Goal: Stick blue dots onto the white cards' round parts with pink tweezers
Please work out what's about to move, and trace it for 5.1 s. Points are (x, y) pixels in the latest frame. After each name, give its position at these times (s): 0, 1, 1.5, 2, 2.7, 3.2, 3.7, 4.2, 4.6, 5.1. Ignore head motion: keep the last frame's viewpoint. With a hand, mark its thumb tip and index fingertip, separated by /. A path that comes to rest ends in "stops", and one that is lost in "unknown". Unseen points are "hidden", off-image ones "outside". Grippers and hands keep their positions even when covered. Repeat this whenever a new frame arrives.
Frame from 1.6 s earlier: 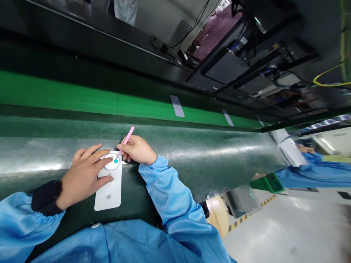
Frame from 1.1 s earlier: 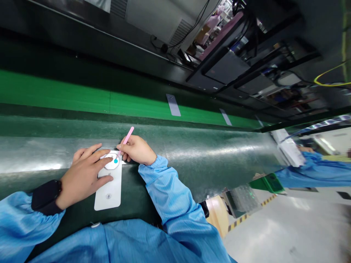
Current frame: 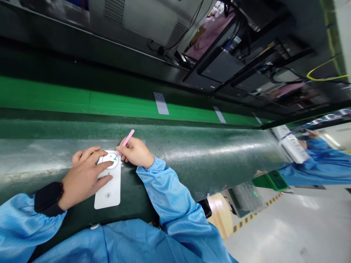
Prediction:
pink tweezers: (127, 140) (125, 140) (124, 140) (124, 141) (123, 140) (124, 136) (118, 135) (119, 136) (132, 131) (135, 136)
white card with round part: (108, 180) (105, 181) (105, 181) (104, 181) (103, 180) (97, 175) (72, 84) (41, 74) stops
white card with round part: (161, 103) (161, 103) (161, 103) (161, 103) (161, 103) (161, 103) (161, 103) (122, 80) (153, 99) (100, 171)
blue dot sticker: (116, 159) (112, 160) (110, 161) (110, 160) (110, 160) (101, 154) (77, 67) hidden hidden hidden
left hand: (109, 172)/(112, 165) (105, 173)/(109, 163) (104, 172)/(109, 163) (103, 172)/(110, 162) (103, 170)/(108, 165) (94, 159)/(98, 149) (93, 68)/(79, 72) (109, 96)/(103, 88) (81, 88)/(76, 84) (97, 158)/(91, 162)
right hand: (112, 149)/(116, 150) (106, 146)/(117, 146) (107, 147)/(115, 147) (105, 145)/(115, 147) (105, 146)/(115, 146) (110, 134)/(117, 139) (103, 133)/(112, 139) (108, 137)/(113, 140) (117, 129)/(125, 133) (123, 141)/(129, 143)

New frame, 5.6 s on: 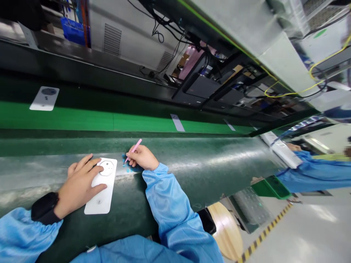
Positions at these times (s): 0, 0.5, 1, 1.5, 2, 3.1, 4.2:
pink tweezers: (133, 151) (127, 154) (125, 153) stops
white card with round part: (102, 186) (105, 191) stops
blue dot sticker: (124, 165) (113, 171) stops
left hand: (102, 182)/(102, 173) (105, 188)/(103, 178) (106, 189)/(104, 177) (107, 190)/(105, 177) (107, 190)/(105, 177) (106, 189)/(107, 177) (105, 187)/(109, 176)
right hand: (120, 155)/(129, 157) (108, 156)/(119, 161) (109, 158)/(117, 162) (108, 159)/(116, 161) stops

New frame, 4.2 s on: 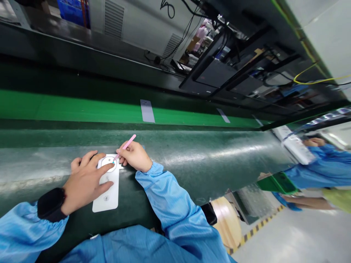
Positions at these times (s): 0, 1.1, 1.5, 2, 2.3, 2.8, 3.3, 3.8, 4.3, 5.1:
pink tweezers: (126, 145) (124, 143) (124, 144) (124, 144) (125, 144) (121, 144) (119, 145) (121, 145) (121, 146) (137, 139)
white card with round part: (107, 183) (102, 182) (102, 182) (102, 181) (101, 180) (90, 170) (63, 92) (47, 87) stops
white card with round part: (148, 111) (148, 111) (148, 111) (148, 111) (148, 111) (148, 111) (148, 111) (102, 106) (105, 92) (108, 175)
blue dot sticker: (114, 162) (111, 162) (110, 162) (109, 162) (101, 159) (89, 151) hidden hidden hidden hidden
left hand: (108, 179)/(112, 168) (102, 176)/(108, 166) (102, 176)/(109, 167) (102, 175)/(105, 164) (98, 169)/(103, 156) (85, 155)/(90, 143) (68, 77)/(67, 74) (98, 106)/(92, 99) (102, 102)/(93, 97) (101, 165)/(98, 166)
right hand: (112, 151)/(117, 153) (105, 144)/(116, 150) (104, 145)/(116, 150) (106, 143)/(116, 149) (113, 145)/(118, 147) (108, 146)/(114, 148) (106, 147)/(114, 150) (106, 147)/(115, 149) (106, 146)/(114, 149) (124, 142)/(130, 143)

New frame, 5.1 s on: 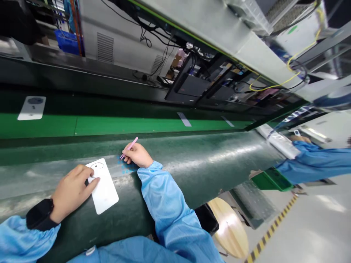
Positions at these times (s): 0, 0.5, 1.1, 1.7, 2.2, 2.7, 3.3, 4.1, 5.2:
pink tweezers: (129, 148) (130, 149) (122, 154) (122, 154) (121, 154) (121, 154) (120, 155) (120, 155) (116, 153)
white card with round part: (102, 186) (102, 189) (103, 192) (103, 192) (103, 192) (103, 192) (102, 193) (102, 192) (96, 192)
blue dot sticker: hidden (121, 162) (108, 171) (109, 171) (109, 171) (108, 171) (108, 172) (107, 171) hidden
left hand: (95, 177)/(92, 179) (101, 184)/(101, 180) (101, 187)/(103, 176) (100, 187)/(104, 176) (100, 187)/(104, 175) (100, 186)/(105, 176) (100, 186)/(107, 176) (99, 187)/(107, 176) (95, 183)/(99, 171)
right hand: (118, 152)/(124, 153) (117, 152)/(125, 155) (107, 159)/(113, 162) (108, 160)/(114, 162) (108, 160)/(113, 162) (109, 161)/(112, 163) (107, 161)/(112, 163) (107, 159)/(111, 161) (97, 155)/(108, 160)

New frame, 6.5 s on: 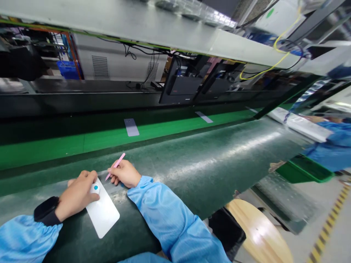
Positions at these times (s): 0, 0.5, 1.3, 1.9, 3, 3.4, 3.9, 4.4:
pink tweezers: (116, 166) (109, 170) (115, 169) (131, 155) (131, 156) (124, 165) (121, 167) (121, 167)
white card with round part: (100, 207) (82, 178) (55, 134) stops
white card with round part: (131, 127) (131, 127) (119, 116) (85, 201) (99, 207) (101, 209) stops
blue dot sticker: hidden hidden hidden hidden (124, 169) (113, 184) (111, 188) (110, 188)
right hand: (100, 171)/(109, 172) (94, 173)/(102, 177) (97, 170)/(109, 173) (118, 161)/(125, 161) (118, 160)/(127, 162) (112, 169)/(122, 170) (105, 175)/(115, 176) (105, 175)/(115, 176)

